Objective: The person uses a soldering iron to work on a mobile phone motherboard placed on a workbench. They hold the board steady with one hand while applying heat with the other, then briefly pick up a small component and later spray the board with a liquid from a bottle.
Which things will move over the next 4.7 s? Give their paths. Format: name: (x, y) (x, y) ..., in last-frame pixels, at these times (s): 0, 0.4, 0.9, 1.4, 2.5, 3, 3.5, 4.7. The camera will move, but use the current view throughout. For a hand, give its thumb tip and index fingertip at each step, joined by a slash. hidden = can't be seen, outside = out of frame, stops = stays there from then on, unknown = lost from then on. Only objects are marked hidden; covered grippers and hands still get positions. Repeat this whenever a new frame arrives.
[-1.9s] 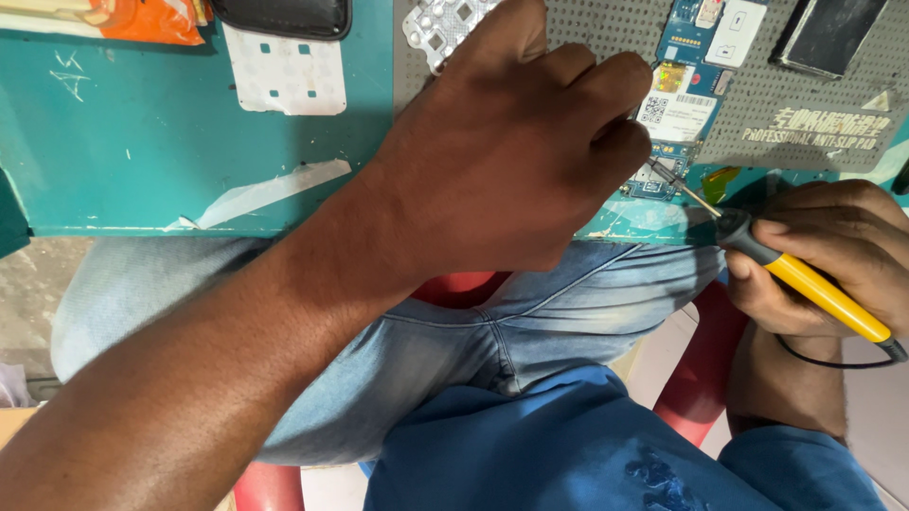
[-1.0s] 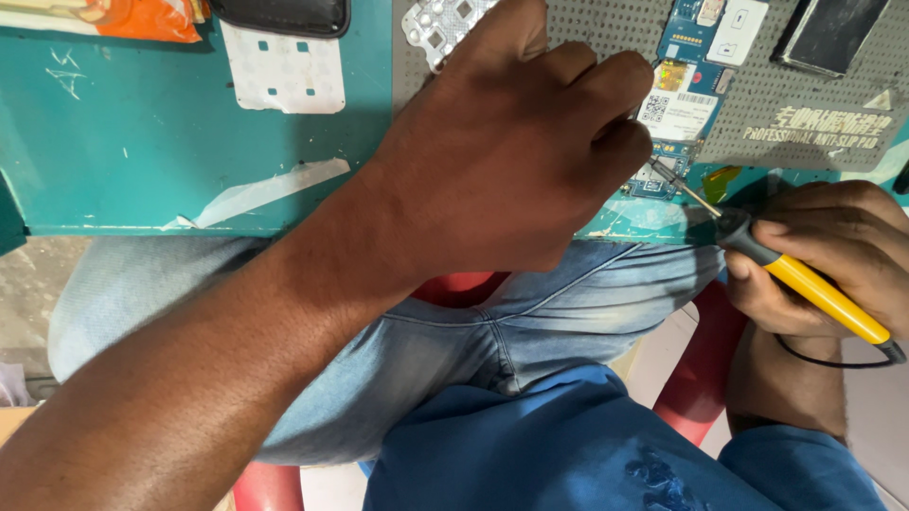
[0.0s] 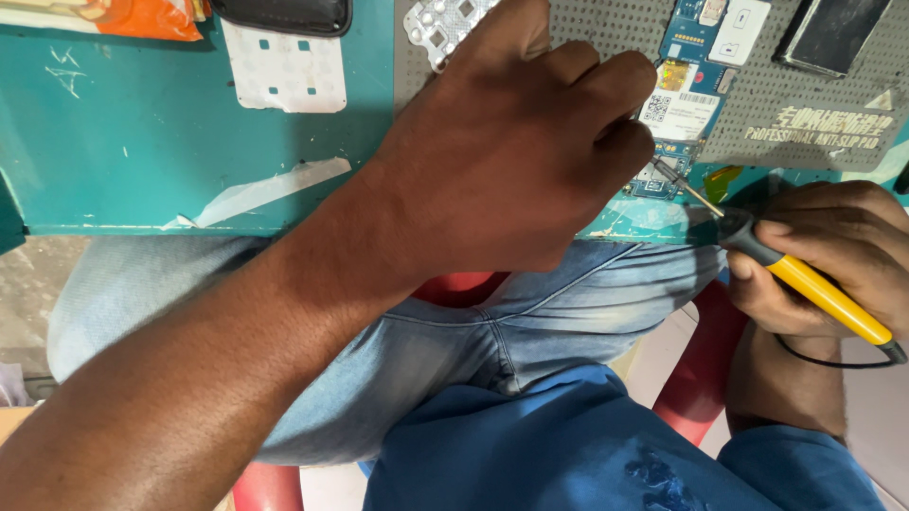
yellow-handled soldering iron: (780, 263) (780, 263) (774, 261) (773, 258) (795, 473) (792, 473) (771, 486) (801, 503)
left hand: (592, 159)/(579, 152) (594, 162)/(574, 160) (588, 166)/(577, 161) (585, 164)/(586, 163) (762, 509)/(769, 459) outside/(775, 487) outside/(761, 493) outside/(782, 509)
right hand: (729, 250)/(763, 228) (729, 249)/(768, 230) (724, 249)/(763, 227) (730, 247)/(767, 224) (766, 485)/outside unknown

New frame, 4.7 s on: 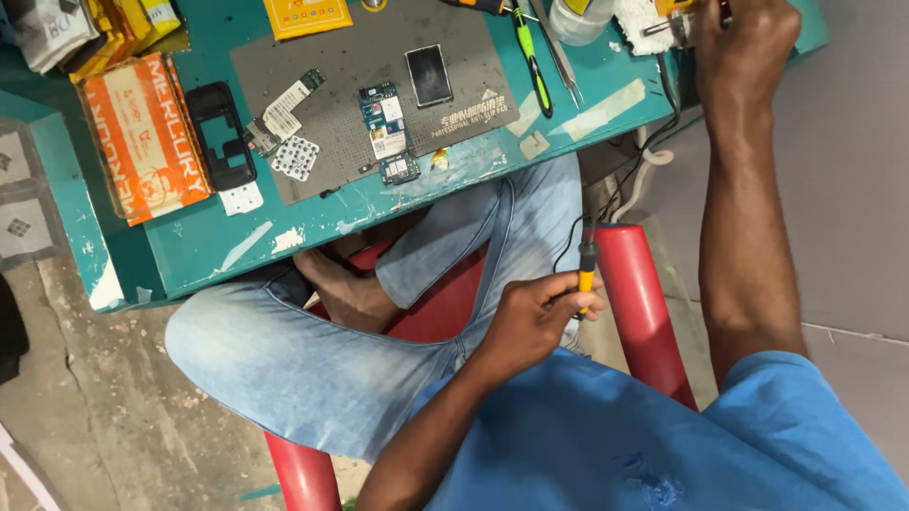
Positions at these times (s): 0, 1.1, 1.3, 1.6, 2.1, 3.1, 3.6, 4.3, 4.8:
yellow-handled soldering iron: (587, 270) (759, 86) (750, 68) (738, 60) (732, 27) hidden hidden hidden hidden
blue phone motherboard: (388, 133) (388, 133) (388, 133) (388, 133) (388, 133) (388, 133) (388, 133) (369, 117) (331, 161)
left hand: (588, 294)/(599, 287) (567, 242)/(566, 237) (512, 258)/(514, 256) (497, 267)/(498, 263) (501, 269)/(503, 264) (368, 173)/(352, 155) (353, 167)/(344, 157) (353, 158)/(335, 136) (290, 163)/(330, 138)

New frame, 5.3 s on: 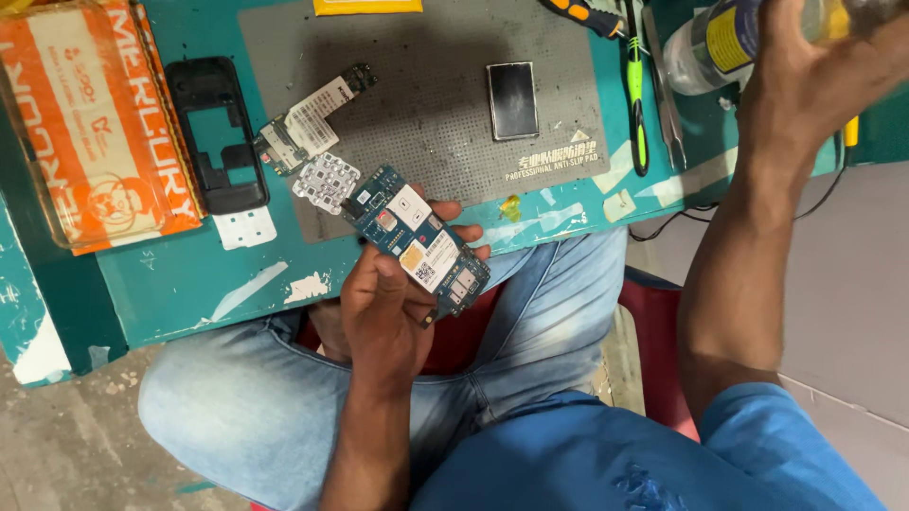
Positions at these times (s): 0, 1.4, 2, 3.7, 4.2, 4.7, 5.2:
blue phone motherboard: (416, 241) (432, 223) (435, 222) (412, 231) stops
small clear spray bottle with white nozzle: (824, 17) (506, 275) (513, 262) hidden hidden hidden hidden
left hand: (378, 259)/(417, 194) (392, 246)/(438, 192) (389, 239)/(438, 189) (360, 237)/(418, 175) (351, 231)/(412, 178) stops
right hand: outside (484, 281)/(472, 222) (494, 274)/(477, 209) unknown

